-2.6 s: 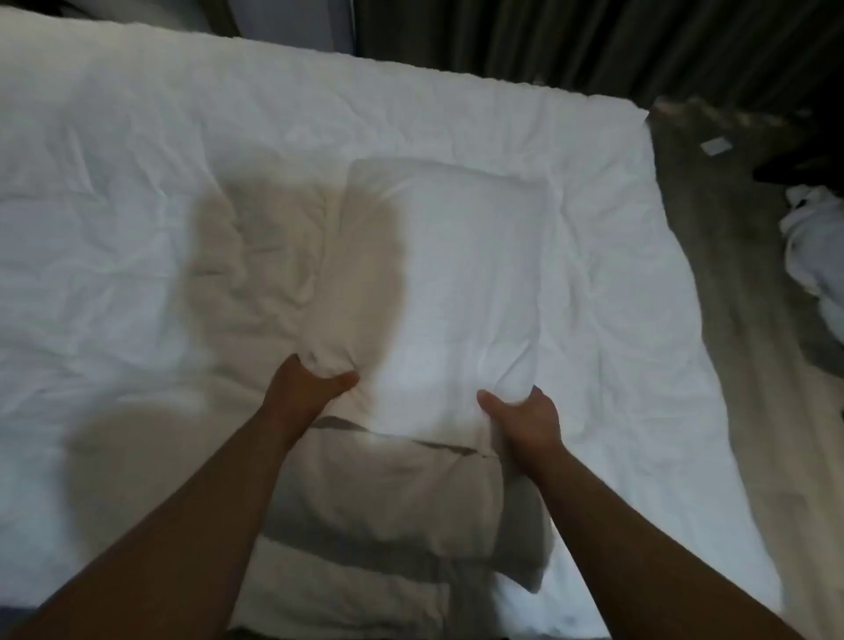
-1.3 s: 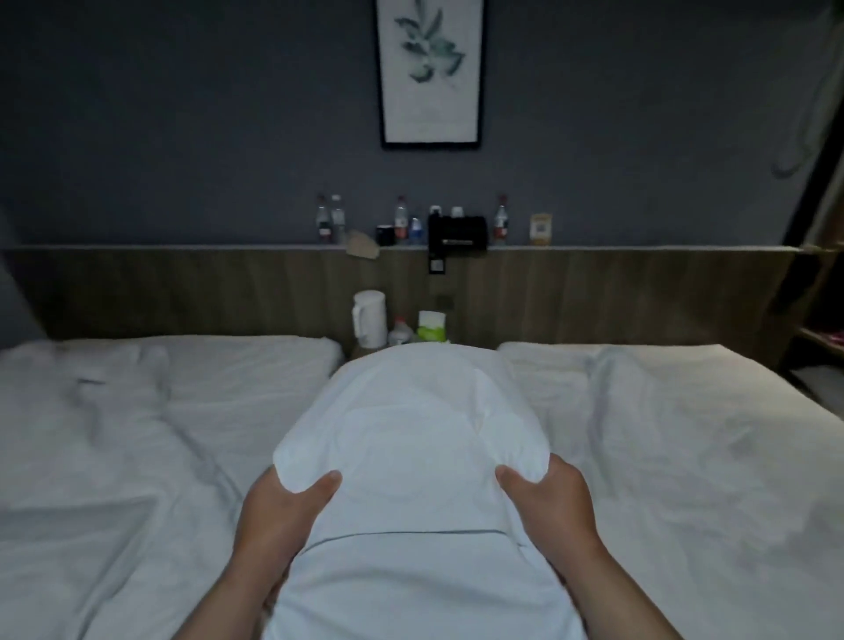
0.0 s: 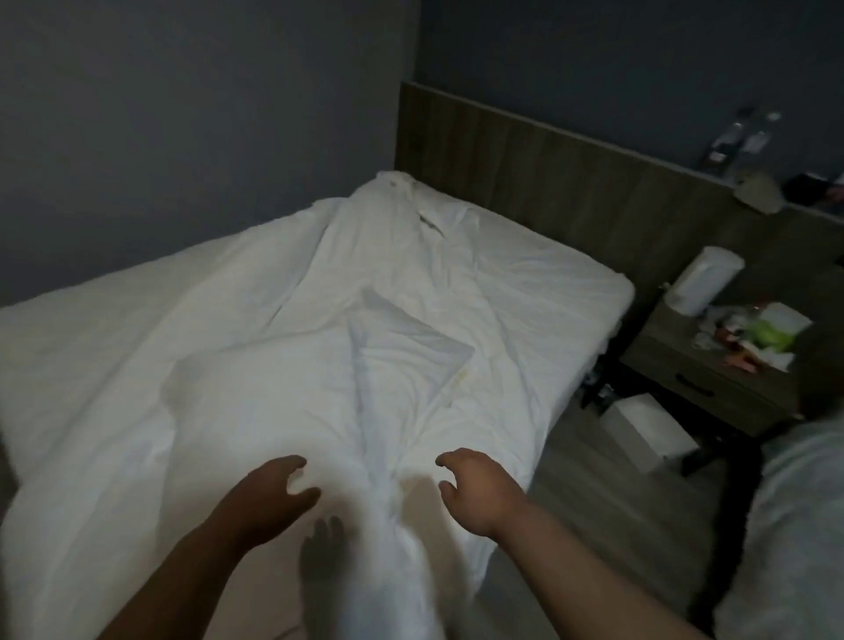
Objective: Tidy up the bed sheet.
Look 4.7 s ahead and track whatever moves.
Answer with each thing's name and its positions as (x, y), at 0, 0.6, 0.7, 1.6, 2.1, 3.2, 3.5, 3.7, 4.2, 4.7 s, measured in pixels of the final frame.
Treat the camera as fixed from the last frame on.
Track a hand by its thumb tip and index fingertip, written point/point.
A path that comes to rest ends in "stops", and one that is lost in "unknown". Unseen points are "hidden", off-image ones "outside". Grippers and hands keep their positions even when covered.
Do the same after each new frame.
white duvet: (798, 541) (798, 541) (798, 541) (798, 541) (798, 541) (798, 541) outside outside outside outside
left hand: (317, 487)/(302, 456) (791, 564)/(755, 516) (835, 580)/(817, 539) outside outside outside outside outside outside outside
right hand: (444, 479)/(441, 464) outside outside outside outside outside outside outside outside outside

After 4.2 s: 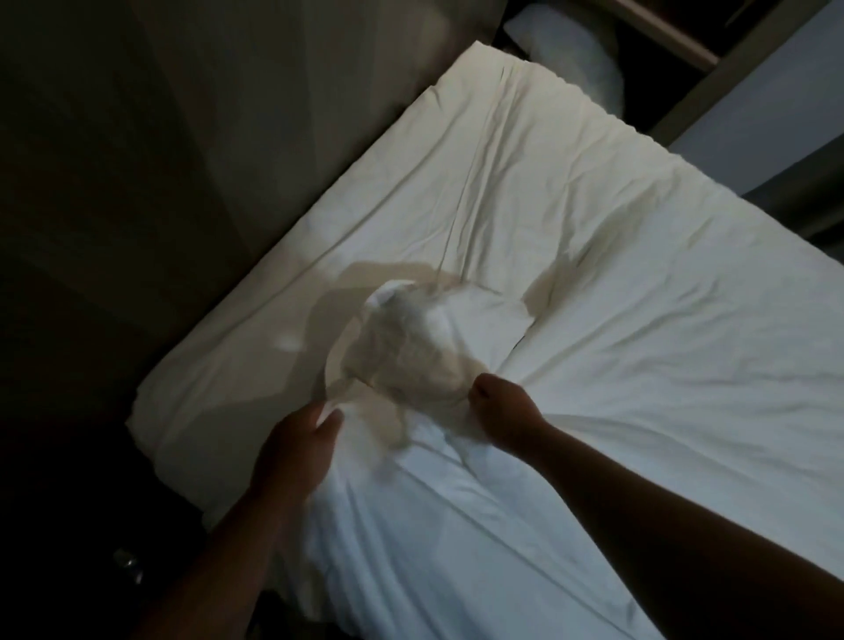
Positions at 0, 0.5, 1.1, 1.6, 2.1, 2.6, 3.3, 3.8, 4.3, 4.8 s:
white duvet: (620, 409) (587, 398) (565, 353) (555, 400) (589, 421) (680, 462) (680, 462) (680, 462) (680, 462) outside
left hand: (339, 410)/(332, 407) (331, 455)/(312, 449) (302, 324)/(288, 323) (288, 400)/(257, 393) (287, 371)/(258, 335) (479, 520)/(460, 475) outside outside outside outside
right hand: (476, 392)/(483, 407) (442, 407)/(440, 412) (425, 339)/(434, 316) (414, 446)/(433, 403) (447, 484)/(467, 431) (645, 639)/(644, 594) outside outside outside outside

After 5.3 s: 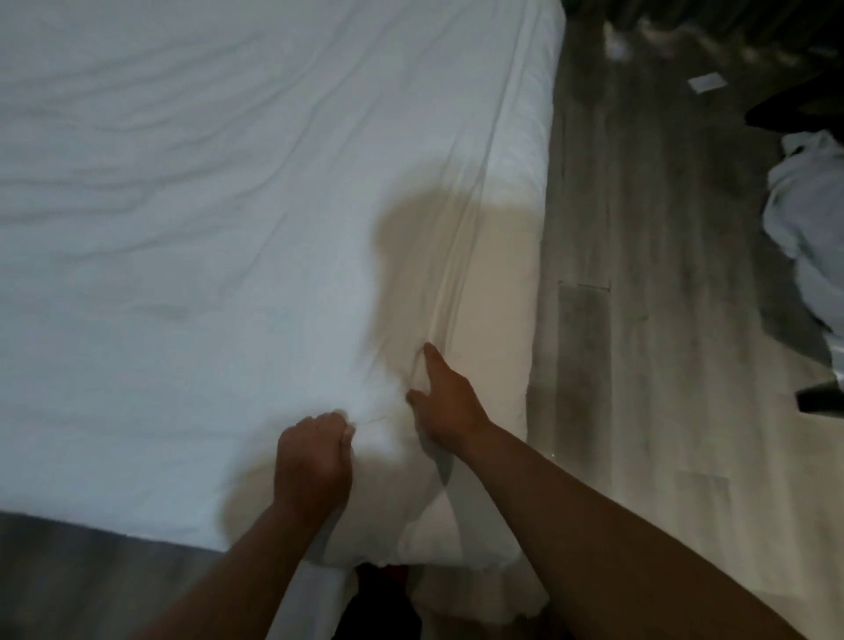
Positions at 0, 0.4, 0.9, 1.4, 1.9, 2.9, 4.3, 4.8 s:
white duvet: (237, 238) (324, 229) (345, 289) (296, 341) (192, 202) (192, 202) (192, 202) outside
left hand: (344, 425)/(341, 434) (474, 448)/(471, 479) (425, 538)/(385, 566) (394, 589)/(421, 617) (441, 607)/(395, 561) outside (540, 46)/(507, 65) outside/(539, 13)
right hand: (408, 390)/(430, 343) (526, 407)/(528, 356) (569, 463)/(559, 397) (491, 485)/(492, 470) (587, 468)/(568, 426) outside outside outside

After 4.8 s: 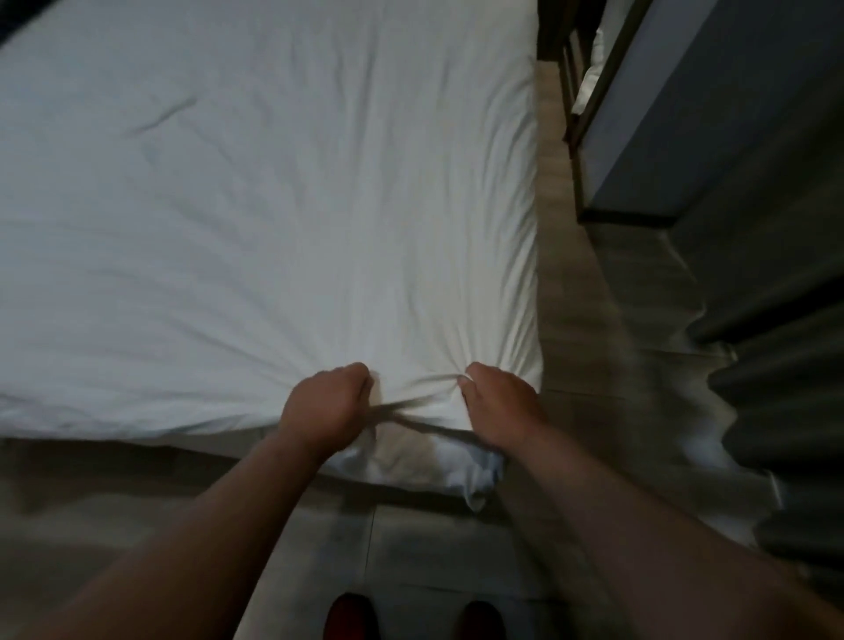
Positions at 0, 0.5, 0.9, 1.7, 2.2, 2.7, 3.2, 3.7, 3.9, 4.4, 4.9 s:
white duvet: (270, 191) (263, 193) (231, 187) (189, 187) (80, 162) outside outside outside (63, 145) (268, 143) (268, 143)
left hand: (368, 379)/(359, 395) (311, 419)/(294, 438) (296, 399)/(258, 438) (74, 338)/(59, 354) outside outside outside outside outside (38, 305)/(77, 285) outside
right hand: (462, 374)/(469, 388) (443, 437)/(449, 400) (441, 430)/(445, 417) (136, 357)/(195, 342) (90, 378)/(128, 386) outside outside (64, 324)/(111, 293) (72, 351)/(102, 310) (271, 290)/(298, 266) outside

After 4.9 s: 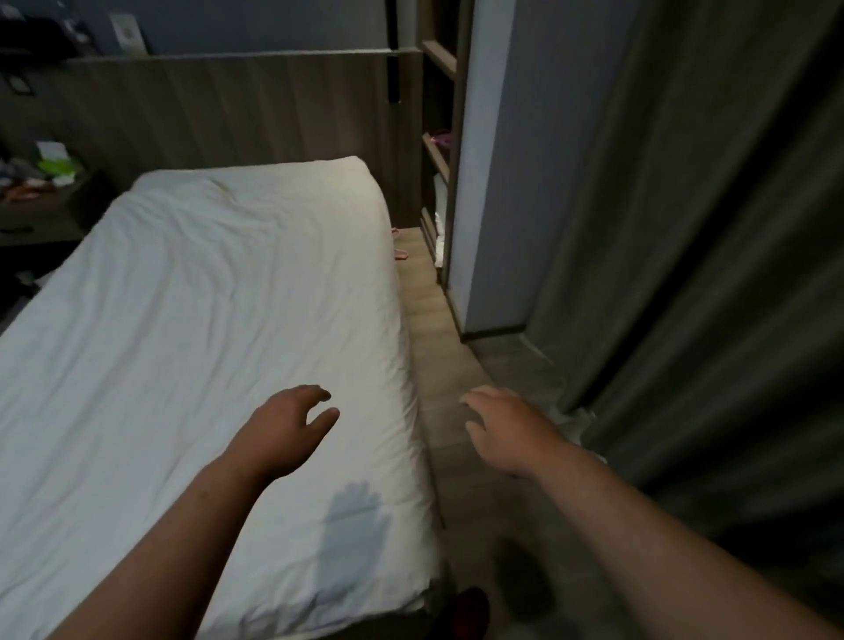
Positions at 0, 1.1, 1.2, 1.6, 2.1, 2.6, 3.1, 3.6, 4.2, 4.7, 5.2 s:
white duvet: (211, 343) (211, 343) (211, 343) (211, 343) (211, 343) (211, 343) (265, 177) (289, 170) (308, 177) (312, 170) (316, 151)
left hand: (333, 407)/(326, 392) (404, 198)/(390, 197) (404, 189)/(390, 188) (365, 164)/(353, 164) (312, 140)/(303, 142) (303, 132)/(295, 134) (314, 172)/(302, 174) (322, 175)/(317, 184) (349, 172)/(342, 178) (351, 166)/(342, 167) (362, 141)/(356, 150)
right hand: (470, 421)/(464, 404) (478, 171)/(471, 174) (472, 163)/(465, 164) (419, 144)/(411, 145) (364, 125)/(357, 124) (344, 129)/(339, 129) (334, 168)/(341, 172) (340, 171)/(343, 178) (364, 178)/(368, 186) (379, 172)/(377, 172) (372, 148)/(372, 149)

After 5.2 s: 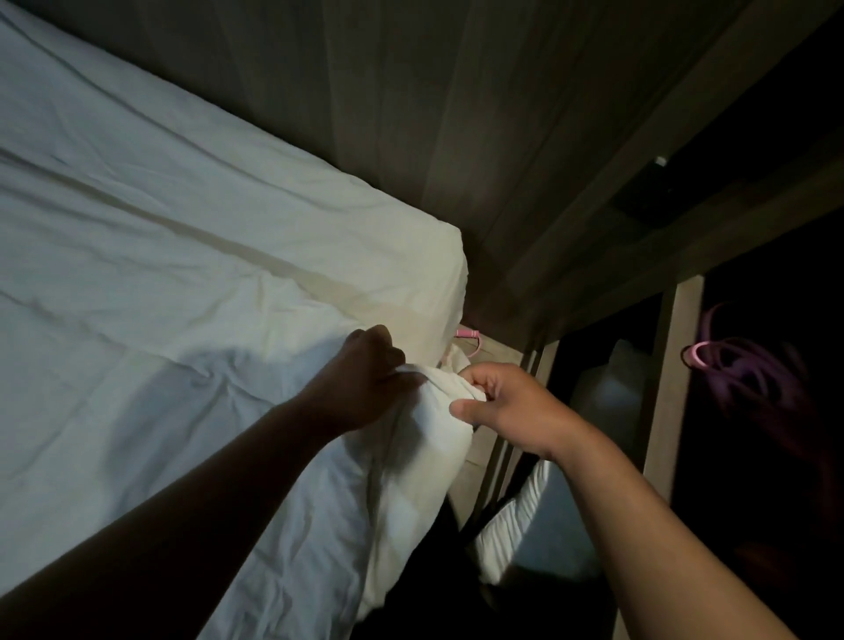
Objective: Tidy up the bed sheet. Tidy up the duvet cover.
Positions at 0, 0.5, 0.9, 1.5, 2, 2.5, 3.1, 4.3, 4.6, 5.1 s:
white duvet: (145, 409) outside outside hidden hidden hidden hidden outside outside outside
left hand: (423, 373)/(384, 383) (237, 320)/(216, 366) outside/(29, 613) outside outside unknown
right hand: (450, 410)/(449, 404) (399, 451)/(391, 434) (144, 575)/(167, 571) outside unknown

